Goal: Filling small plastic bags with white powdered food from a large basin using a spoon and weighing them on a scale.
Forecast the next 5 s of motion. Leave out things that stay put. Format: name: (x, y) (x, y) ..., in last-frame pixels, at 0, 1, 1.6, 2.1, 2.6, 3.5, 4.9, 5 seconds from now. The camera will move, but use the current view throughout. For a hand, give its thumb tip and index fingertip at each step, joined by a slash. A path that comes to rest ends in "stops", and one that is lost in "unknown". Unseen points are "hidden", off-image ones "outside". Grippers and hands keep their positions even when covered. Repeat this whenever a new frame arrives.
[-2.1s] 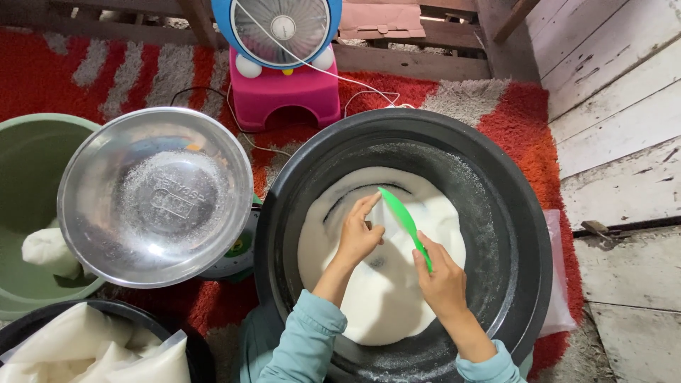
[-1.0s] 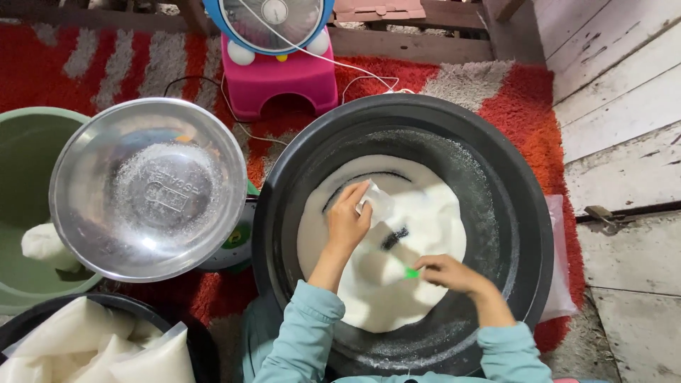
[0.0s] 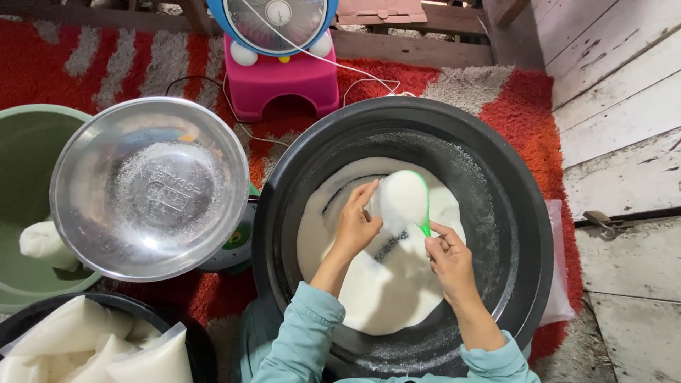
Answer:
green plastic spoon: (415, 209) (408, 205) (404, 199) (396, 168) (399, 176) (431, 220) (423, 213) (419, 212)
left hand: (373, 220)/(377, 180) (373, 221)/(376, 180) (370, 221)/(373, 179) (362, 220)/(371, 184) (362, 216)/(378, 196) (360, 210)/(366, 193) (375, 227)/(380, 190) (377, 227)/(380, 188)
right hand: (427, 240)/(427, 225) (417, 239)/(422, 222) (414, 228)/(423, 213) (389, 206)/(395, 200) (400, 210)/(402, 206) (447, 239)/(450, 233) (439, 242)/(438, 225) (434, 244)/(435, 226)

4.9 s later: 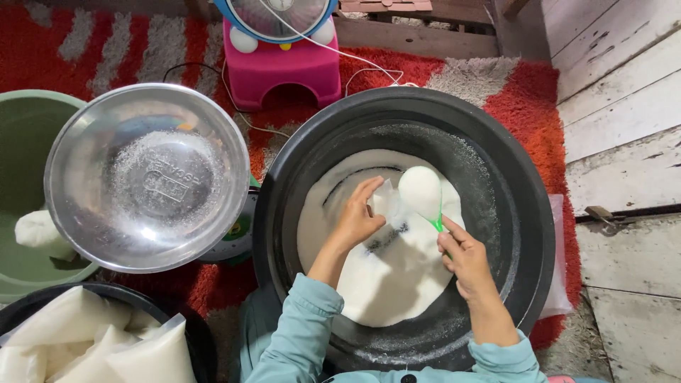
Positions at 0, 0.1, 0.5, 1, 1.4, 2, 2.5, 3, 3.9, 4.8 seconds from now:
green plastic spoon: (428, 204) (424, 204) (416, 205) (413, 201) (417, 194) (425, 234) stops
small clear plastic bag of white powder: (387, 207) (387, 207) (386, 209) (386, 210) (386, 208) (383, 208) (386, 208) (380, 210) (412, 212) (466, 312)
left hand: (377, 219)/(383, 180) (378, 218)/(382, 179) (379, 218)/(383, 180) (379, 218)/(380, 183) (377, 218)/(381, 182) (370, 218)/(385, 190) (363, 216)/(377, 187) (359, 213)/(374, 189) (372, 206)/(371, 202) (392, 256)/(377, 240)
right hand: (441, 235)/(441, 218) (437, 236)/(438, 219) (425, 241)/(429, 221) (420, 241)/(428, 218) (424, 236)/(432, 214) (392, 225)/(385, 204) (398, 222)/(403, 216) (392, 219)/(397, 219) (457, 204)/(419, 201) (549, 320)/(494, 325)

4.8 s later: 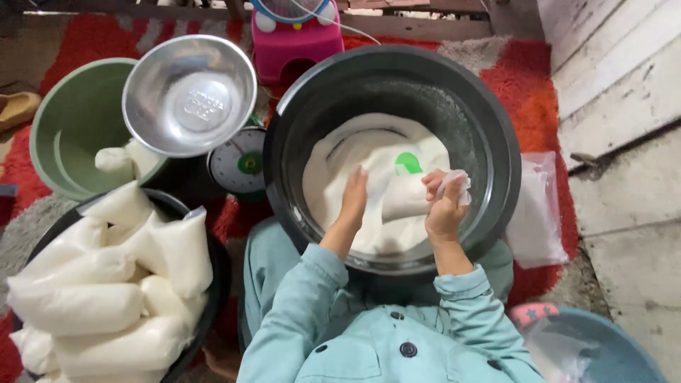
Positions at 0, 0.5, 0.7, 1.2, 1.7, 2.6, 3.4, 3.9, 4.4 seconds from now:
green plastic spoon: (410, 167) (410, 167) (410, 167) (410, 167) (410, 167) hidden hidden (411, 183) (405, 173)
small clear plastic bag of white powder: (415, 196) (414, 199) (408, 193) (390, 183) (396, 178) (211, 94) (202, 119) stops
left hand: (364, 168)/(357, 165) (399, 176)/(397, 177) (360, 162)/(364, 143) (348, 159)/(356, 149) (367, 156)/(378, 167) (182, 80)/(161, 61) (307, 124)/(294, 100) (362, 174)/(361, 157) (361, 171)/(366, 161)
right hand: (466, 175)/(430, 193) (441, 166)/(412, 187) (444, 168)/(411, 186) (426, 153)/(398, 174) (429, 134)/(400, 154) (225, 78)/(233, 79) (335, 137)/(334, 123) (402, 193)/(402, 189) (397, 187)/(396, 178)

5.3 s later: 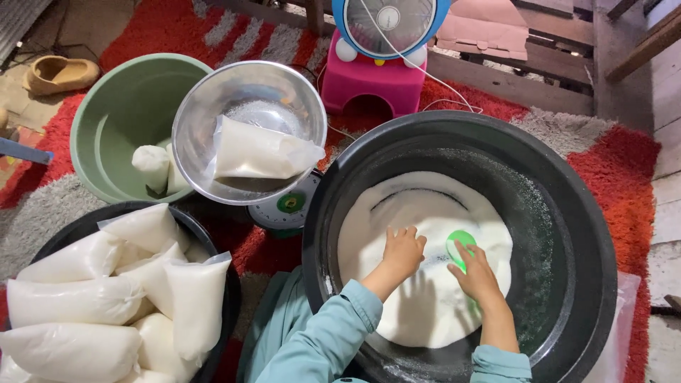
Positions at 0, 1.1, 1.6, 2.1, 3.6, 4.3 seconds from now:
small clear plastic bag of white powder: (261, 152) (261, 152) (261, 152) (246, 149) (430, 250) (423, 247)
left hand: (419, 258)/(418, 244) (425, 249)/(416, 239) (423, 249)/(418, 243) (421, 249)/(421, 240) (427, 261)/(435, 234) (419, 239)/(435, 216)
right hand: (450, 267)/(457, 243) (454, 257)/(457, 244) (302, 185)/(305, 134) (293, 152)/(274, 146) (437, 247)/(433, 244) (437, 238)/(439, 231)

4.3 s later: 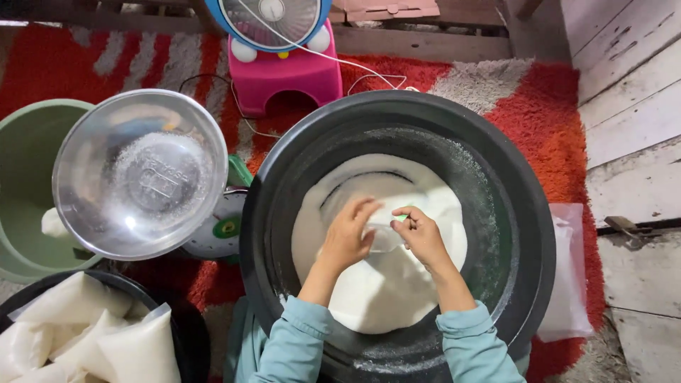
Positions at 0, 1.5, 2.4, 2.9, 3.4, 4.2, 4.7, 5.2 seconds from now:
left hand: (373, 232)/(380, 206) (369, 226)/(363, 231) (378, 233)/(376, 227) (379, 226)/(376, 225) (381, 239)/(382, 211) (376, 234)/(372, 227) (375, 220)/(377, 210) (374, 224)/(373, 224)
right hand: (393, 223)/(394, 215) (419, 221)/(412, 216) (397, 233)/(395, 228) (390, 241)/(394, 222) (399, 231)/(398, 228) (396, 232)/(392, 225) (394, 223)/(392, 214) (386, 233)/(385, 230)

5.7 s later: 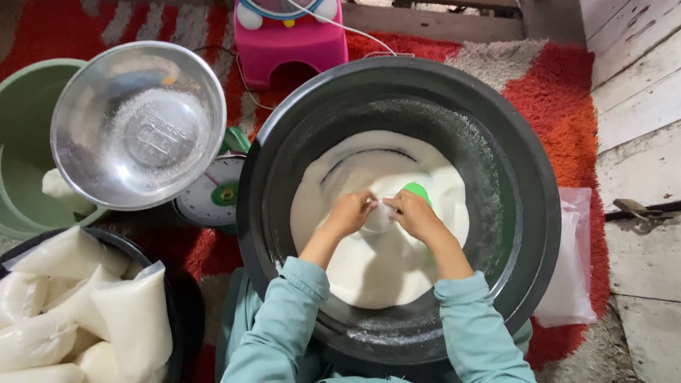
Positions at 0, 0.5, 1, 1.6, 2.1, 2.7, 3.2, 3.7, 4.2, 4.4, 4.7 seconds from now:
left hand: (373, 205)/(374, 202) (367, 208)/(368, 204) (380, 208)/(377, 203) (370, 199)/(369, 202) (380, 194)/(375, 206) (370, 205)/(368, 210) (379, 211)/(374, 201) (378, 217)/(380, 197) (380, 213)/(382, 193) stops
right hand: (395, 216)/(386, 203) (389, 209)/(392, 210) (381, 225)/(398, 239) (401, 183)/(395, 202) (400, 183)/(392, 197) (383, 204)/(379, 208) (388, 212)/(392, 193) (386, 223)/(380, 218) (389, 212)/(386, 206) (390, 206)/(389, 202) (395, 202)/(392, 198)

